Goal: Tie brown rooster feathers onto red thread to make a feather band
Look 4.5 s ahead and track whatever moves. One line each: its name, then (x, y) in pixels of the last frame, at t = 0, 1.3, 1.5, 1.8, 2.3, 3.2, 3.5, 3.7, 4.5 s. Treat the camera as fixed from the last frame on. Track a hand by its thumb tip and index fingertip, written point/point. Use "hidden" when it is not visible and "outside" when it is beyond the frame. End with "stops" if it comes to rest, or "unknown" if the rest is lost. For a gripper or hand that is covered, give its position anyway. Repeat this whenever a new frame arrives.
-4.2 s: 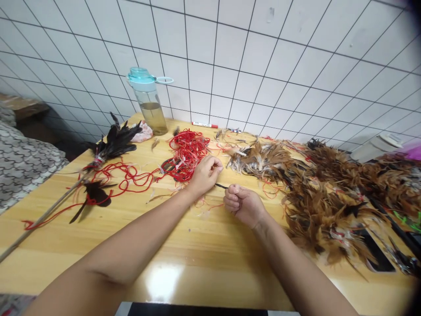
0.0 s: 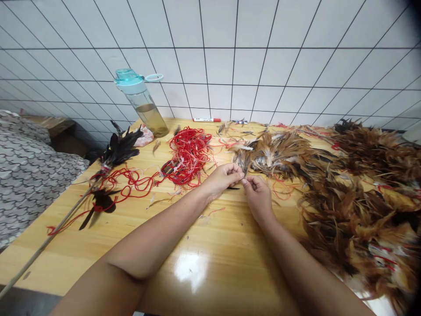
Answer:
left hand: (248, 175)/(241, 175) (226, 168)/(225, 169) (223, 165)/(227, 166) (238, 166)/(239, 164) (246, 173)/(237, 172) (229, 161)/(230, 162) (233, 158)/(231, 164) (231, 160)/(230, 164) (244, 170)/(238, 169)

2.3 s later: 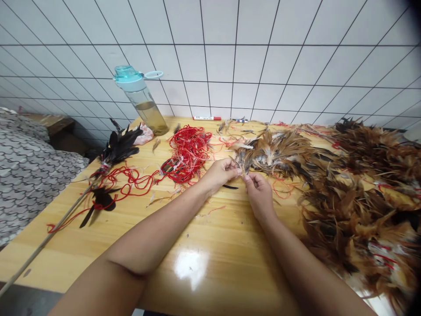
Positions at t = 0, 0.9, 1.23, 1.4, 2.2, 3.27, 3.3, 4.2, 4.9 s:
left hand: (246, 172)/(237, 171) (229, 160)/(230, 161) (234, 157)/(231, 163) (232, 158)/(230, 162) (244, 169)/(238, 168) (249, 169)/(242, 169) (248, 167)/(242, 168) (245, 162)/(238, 166) (245, 159)/(238, 164)

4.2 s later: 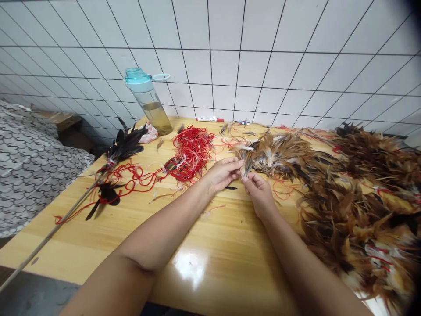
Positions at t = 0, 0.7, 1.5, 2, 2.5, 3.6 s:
left hand: (246, 163)/(239, 166) (246, 160)/(239, 165) (247, 167)/(244, 170) (252, 175)/(244, 178) (248, 166)/(238, 171) (253, 173)/(244, 174)

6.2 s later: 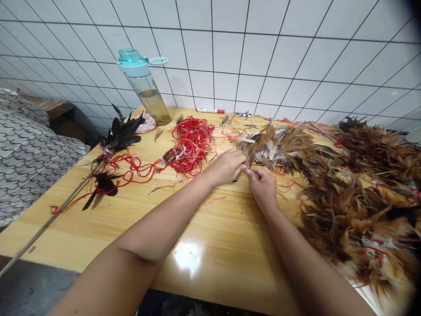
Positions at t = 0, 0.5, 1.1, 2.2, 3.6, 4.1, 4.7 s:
small bunch of brown feathers: (251, 159) (259, 154) (256, 154) (256, 155) hidden hidden (265, 149)
left hand: (246, 165)/(246, 166) (246, 167)/(243, 165) (237, 158)/(239, 159) (254, 161)/(249, 162) (251, 162)/(242, 161) (244, 156)/(239, 159) (259, 164)/(249, 165)
right hand: (247, 169)/(246, 173) (259, 164)/(255, 167) (256, 166)/(253, 168) (252, 167)/(250, 168) unknown

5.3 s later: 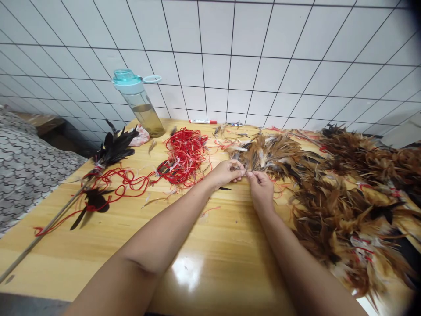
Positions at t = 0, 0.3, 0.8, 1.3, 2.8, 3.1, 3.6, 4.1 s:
left hand: (249, 173)/(243, 172) (247, 175)/(244, 174) (248, 175)/(244, 173) (247, 172)/(243, 170) (245, 167)/(237, 169) (246, 167)/(238, 169) (245, 165)/(238, 168) (247, 168)/(239, 171)

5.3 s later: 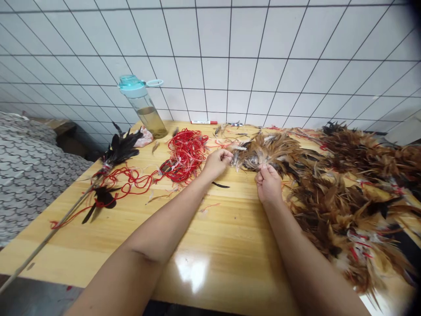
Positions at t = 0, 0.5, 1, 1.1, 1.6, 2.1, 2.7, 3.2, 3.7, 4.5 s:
small bunch of brown feathers: (262, 154) (259, 152) (257, 153) (258, 152) (259, 152) (262, 153) (251, 156) (256, 152) stops
left hand: (230, 159)/(232, 158) (233, 161)/(231, 163) (233, 158)/(231, 155) (231, 158)/(230, 156) (238, 155)/(243, 147) (241, 159)/(243, 161) (243, 161)/(244, 164) (235, 152)/(238, 152) (223, 157)/(229, 157) (237, 157)/(233, 157)
right hand: (261, 163)/(258, 168) (256, 165)/(252, 170) (254, 165)/(251, 171) (254, 166)/(252, 171) (256, 166)/(252, 170) (259, 167)/(254, 169) (249, 170)/(247, 173) (255, 167)/(252, 170) stops

